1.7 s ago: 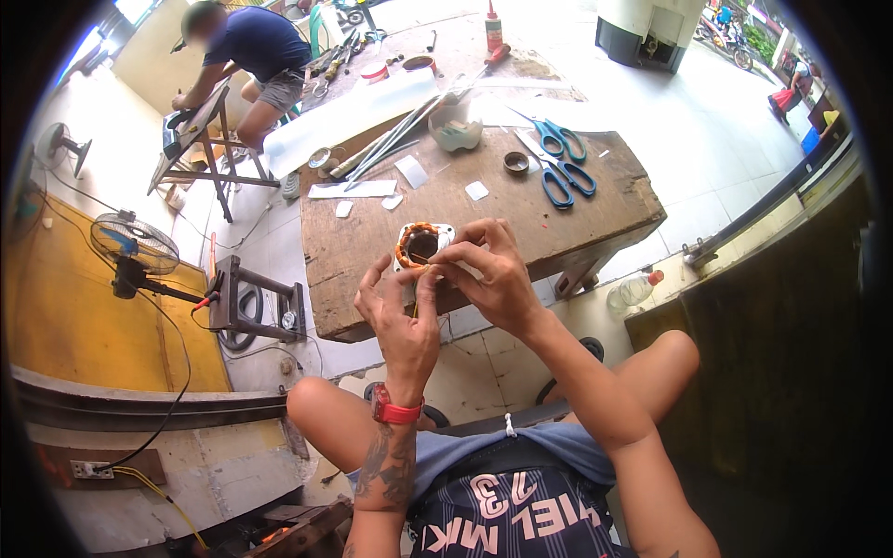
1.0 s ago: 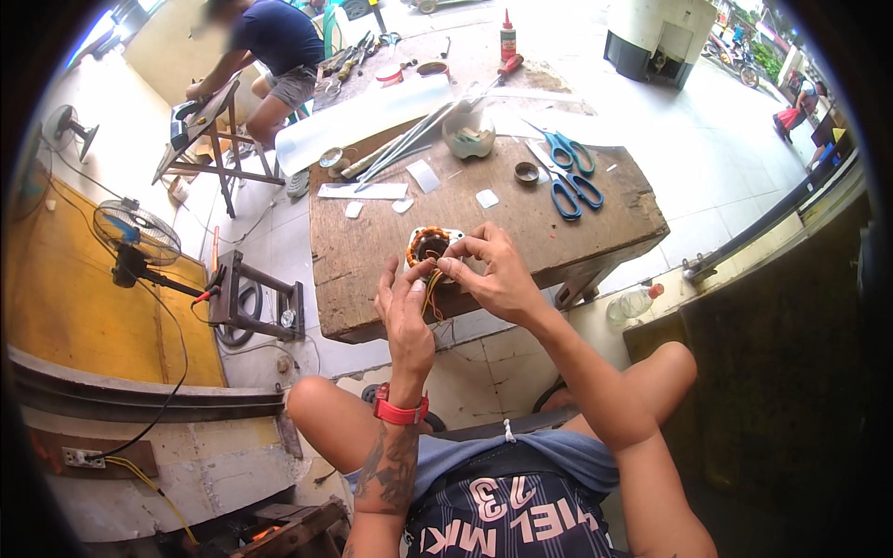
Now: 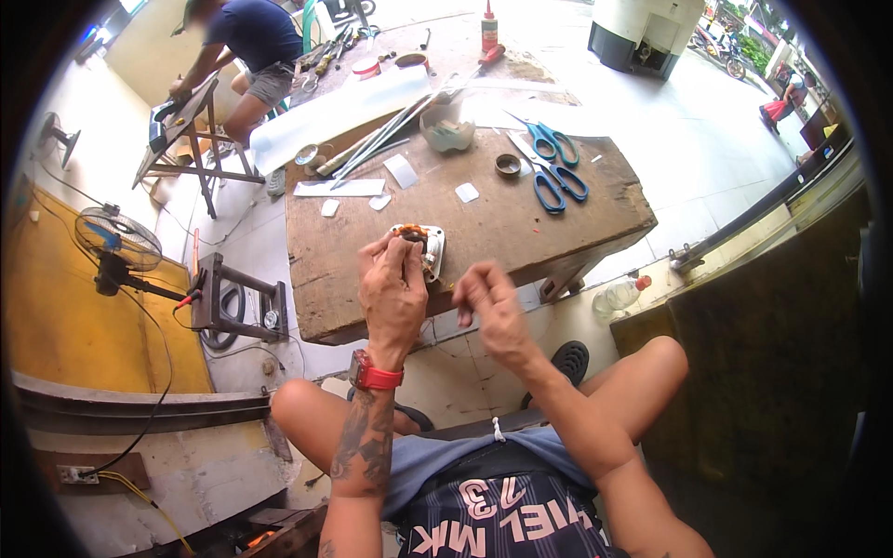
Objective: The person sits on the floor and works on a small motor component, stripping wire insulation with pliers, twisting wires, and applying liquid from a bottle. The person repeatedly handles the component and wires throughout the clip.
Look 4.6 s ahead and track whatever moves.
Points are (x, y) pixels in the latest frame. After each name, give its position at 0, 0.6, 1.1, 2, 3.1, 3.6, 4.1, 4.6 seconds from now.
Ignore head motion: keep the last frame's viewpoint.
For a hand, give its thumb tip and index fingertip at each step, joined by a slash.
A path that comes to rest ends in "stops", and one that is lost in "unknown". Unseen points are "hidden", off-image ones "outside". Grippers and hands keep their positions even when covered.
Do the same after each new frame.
copper-wound motor stator with wires: (416, 250) (421, 244) (400, 239) (403, 241) (407, 245) (412, 246) (412, 246) hidden
dark blue-handled scissors: (547, 173) (542, 173) (502, 247) (416, 319) (409, 318) (511, 193) (515, 208) (515, 208)
left hand: (418, 249)/(415, 248) (448, 282)/(420, 242) (377, 278)/(372, 270) (366, 277)/(369, 275) (373, 283)/(374, 279) (375, 283)/(337, 246) (383, 282)/(342, 239) (346, 285)/(318, 240)
right hand: (465, 277)/(460, 280) (554, 188)/(563, 176) (478, 295)/(473, 236) (411, 329)/(406, 329) (406, 318)/(404, 328) (507, 225)/(516, 175) (365, 144)/(377, 43) (351, 270)/(371, 194)

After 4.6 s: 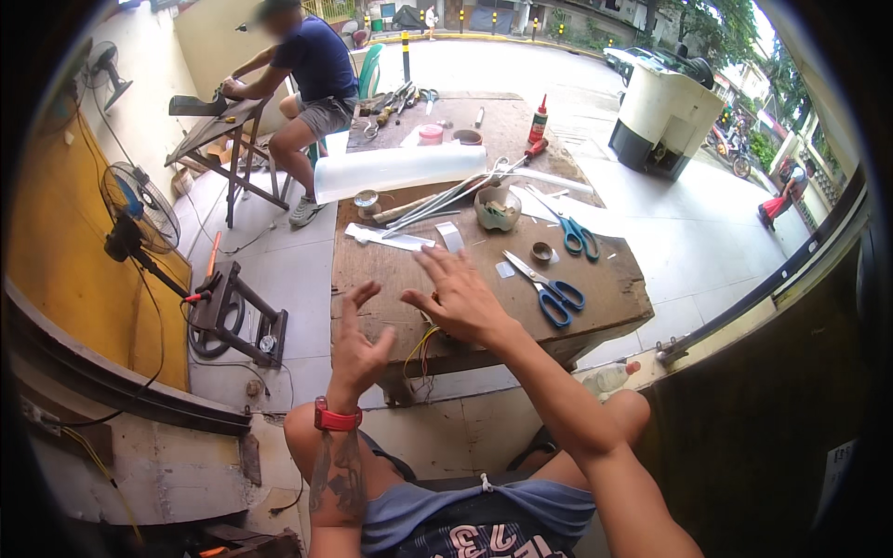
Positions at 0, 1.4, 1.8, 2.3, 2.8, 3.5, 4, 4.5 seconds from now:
left hand: (387, 327)/(371, 280) (458, 344)/(452, 330) (448, 339)/(454, 323) (465, 359)/(449, 305) (478, 363)/(447, 301) (458, 347)/(452, 265) (456, 339)/(473, 274) (396, 297)/(456, 288)
right hand: (400, 313)/(424, 251) (471, 338)/(465, 324) (469, 338)/(470, 324) (477, 327)/(478, 307) (470, 319)/(467, 302) (474, 350)/(484, 296) (473, 346)/(485, 292) (453, 350)/(459, 273)

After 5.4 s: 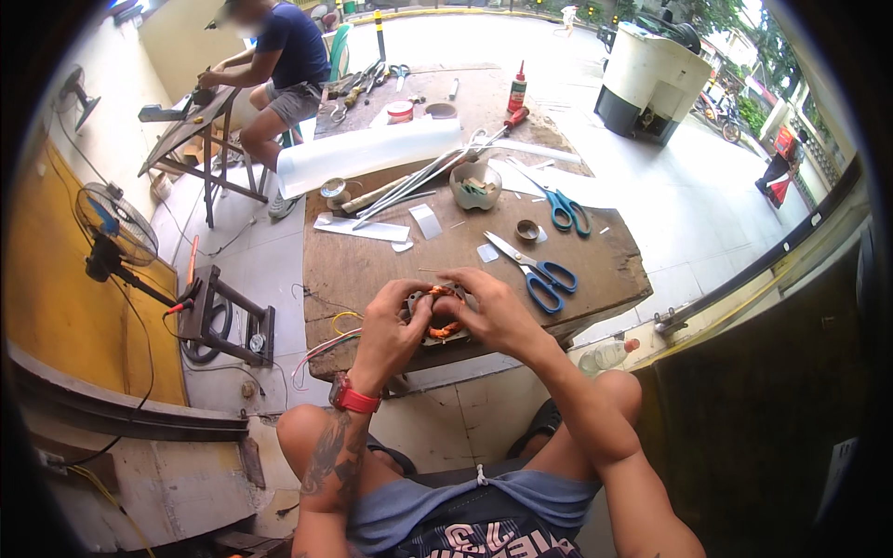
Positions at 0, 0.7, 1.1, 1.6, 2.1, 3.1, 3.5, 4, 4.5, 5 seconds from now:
copper-wound motor stator with wires: (438, 312) (409, 324) (408, 323) (412, 332) (372, 309) (351, 300) (316, 308) (329, 191) (409, 187) (409, 205)
clear glass bottle with orange neck: (607, 357) (607, 357) (607, 357) (607, 357) (607, 357) (656, 247) (424, 259) (370, 263) (420, 269) (420, 269)
left hand: (424, 300)/(422, 288) (349, 291)/(432, 288) (345, 287)/(426, 285) (358, 284)/(417, 304) (329, 284)/(371, 275) (287, 284)/(349, 269) (242, 308)/(310, 262) (354, 250)/(308, 127) (385, 253)/(358, 239) (370, 190)/(389, 154)
right hand: (437, 320)/(449, 269) (441, 346)/(443, 246) (437, 348)/(430, 280) (422, 318)/(419, 287) (661, 311)/(669, 303) (749, 201)/(732, 146) (399, 211)/(425, 160) (344, 292)/(383, 198) (385, 264)/(462, 164) (409, 208)/(430, 150)

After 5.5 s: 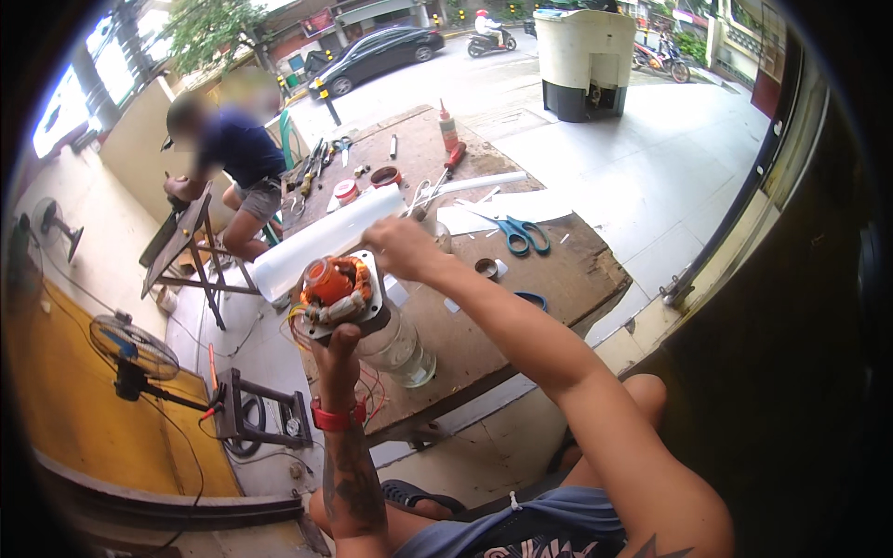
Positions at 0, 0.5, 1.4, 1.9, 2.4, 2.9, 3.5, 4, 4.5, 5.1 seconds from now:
copper-wound motor stator with wires: (339, 296) (356, 300) (349, 289) (312, 298) (323, 291) (329, 296) (335, 292) (331, 295) (370, 278) (350, 280)
mallet with orange head and taped handle: (391, 246) (358, 247) (479, 337) (374, 407) (383, 406) (403, 402) (429, 402) (398, 411) (434, 403) (443, 389)
left hand: (345, 326)/(334, 281) (367, 329)/(348, 300) (322, 262)/(325, 239) (237, 277)/(277, 247) (240, 270)/(274, 233) (253, 250)/(308, 230) (265, 245)/(273, 220) (275, 239)/(296, 220) (339, 227)/(355, 225) (273, 232)/(308, 216)
right hand: (369, 252)/(370, 246) (346, 248)/(339, 240) (490, 328)/(485, 274) (389, 401)/(404, 336) (399, 406)/(406, 340) (412, 400)/(413, 336) (437, 409)/(443, 339) (424, 414)/(420, 350) (434, 405)/(431, 341) (445, 402)/(444, 333)

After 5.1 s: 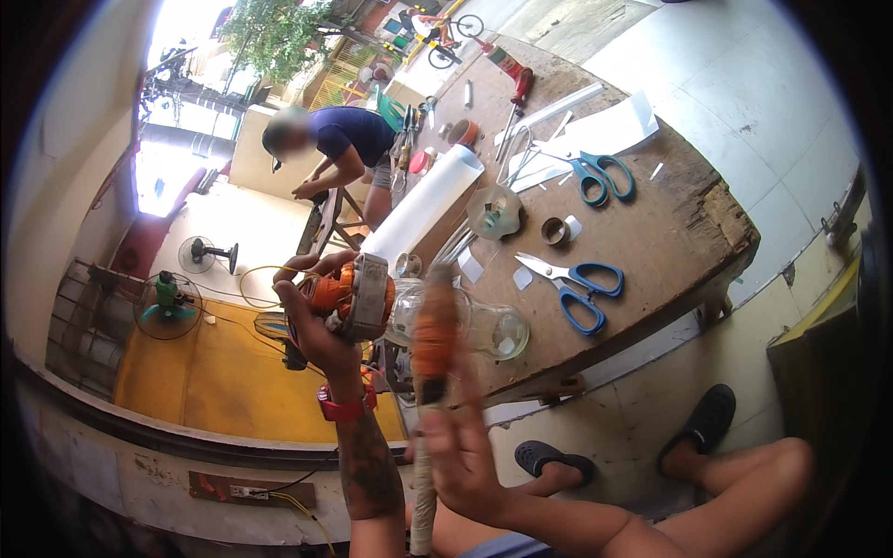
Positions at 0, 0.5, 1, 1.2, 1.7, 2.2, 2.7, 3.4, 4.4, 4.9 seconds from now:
copper-wound motor stator with wires: (360, 297) (363, 300) (362, 282) (364, 280) (336, 371) (497, 430) (528, 394) (502, 417) (471, 457) (461, 472)
mallet with orange head and taped handle: (430, 405) (437, 401) (520, 346) (592, 299) (584, 232) (548, 269) stops
left hand: (269, 293)/(307, 256) (280, 290)/(315, 247) (377, 277)/(321, 240) (428, 288)/(328, 226) (285, 378)/(317, 330) (448, 407)/(498, 398) (467, 429)/(494, 394) (444, 413)/(511, 391) (412, 461)/(457, 411) (419, 452)/(456, 425)
right hand: (413, 422)/(442, 345) (432, 423)/(475, 344) (506, 356)/(509, 284) (566, 308)/(554, 266) (562, 237)/(545, 220) (559, 337)/(562, 309) (528, 409)/(522, 381) (535, 368)/(491, 419) (497, 456)/(496, 424) (494, 498)/(466, 466)

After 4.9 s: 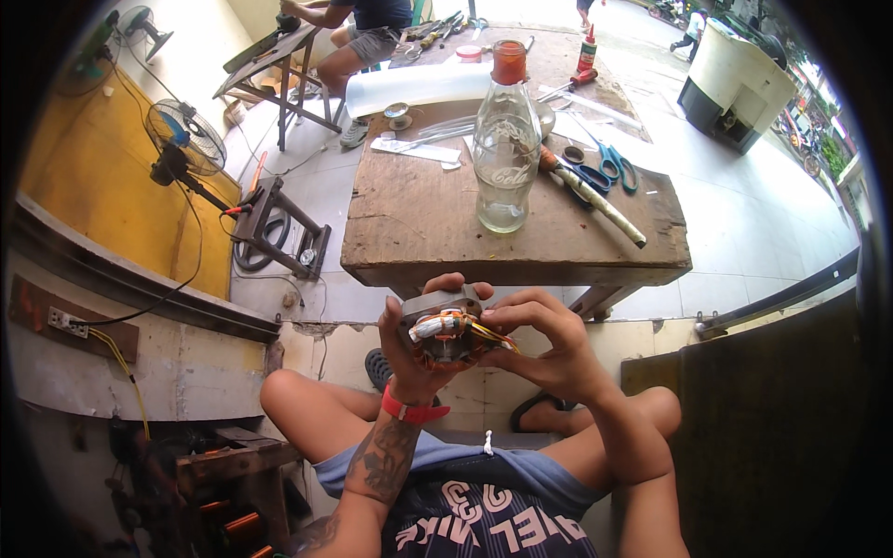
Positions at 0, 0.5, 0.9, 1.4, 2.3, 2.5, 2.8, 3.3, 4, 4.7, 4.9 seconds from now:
copper-wound motor stator with wires: (444, 328) (437, 319) (441, 307) (372, 97) (465, 99) (462, 101) (463, 100) (473, 81) (445, 84) (432, 89) (430, 88)
clear glass bottle with orange neck: (505, 146) (505, 146) (505, 146) (458, 159) (479, 160) (480, 164) (473, 168) (485, 160) stops
mallet with orange head and taped handle: (590, 195) (590, 195) (590, 195) (590, 195) (590, 195) (590, 195) (590, 195) (585, 192) (540, 180) (551, 210) (540, 193)
left hand: (371, 297)/(448, 274) (395, 293)/(452, 275) (371, 290)/(444, 275) (321, 66)/(356, 58) (493, 127)/(443, 73) (485, 138)/(463, 95) (473, 133)/(456, 83) (496, 67)/(463, 27) (422, 24)/(435, 20) (415, 16)/(410, 13) (432, 28)/(416, 22)
right hand: (485, 364)/(482, 314) (478, 338)/(473, 296) (493, 301)/(494, 267) (436, 207)/(482, 136) (444, 189)/(496, 136) (445, 195)/(491, 139) (443, 194)/(499, 145) (552, 201)/(570, 186) (476, 197)/(514, 154) (449, 236)/(468, 189) (463, 231)/(473, 184)

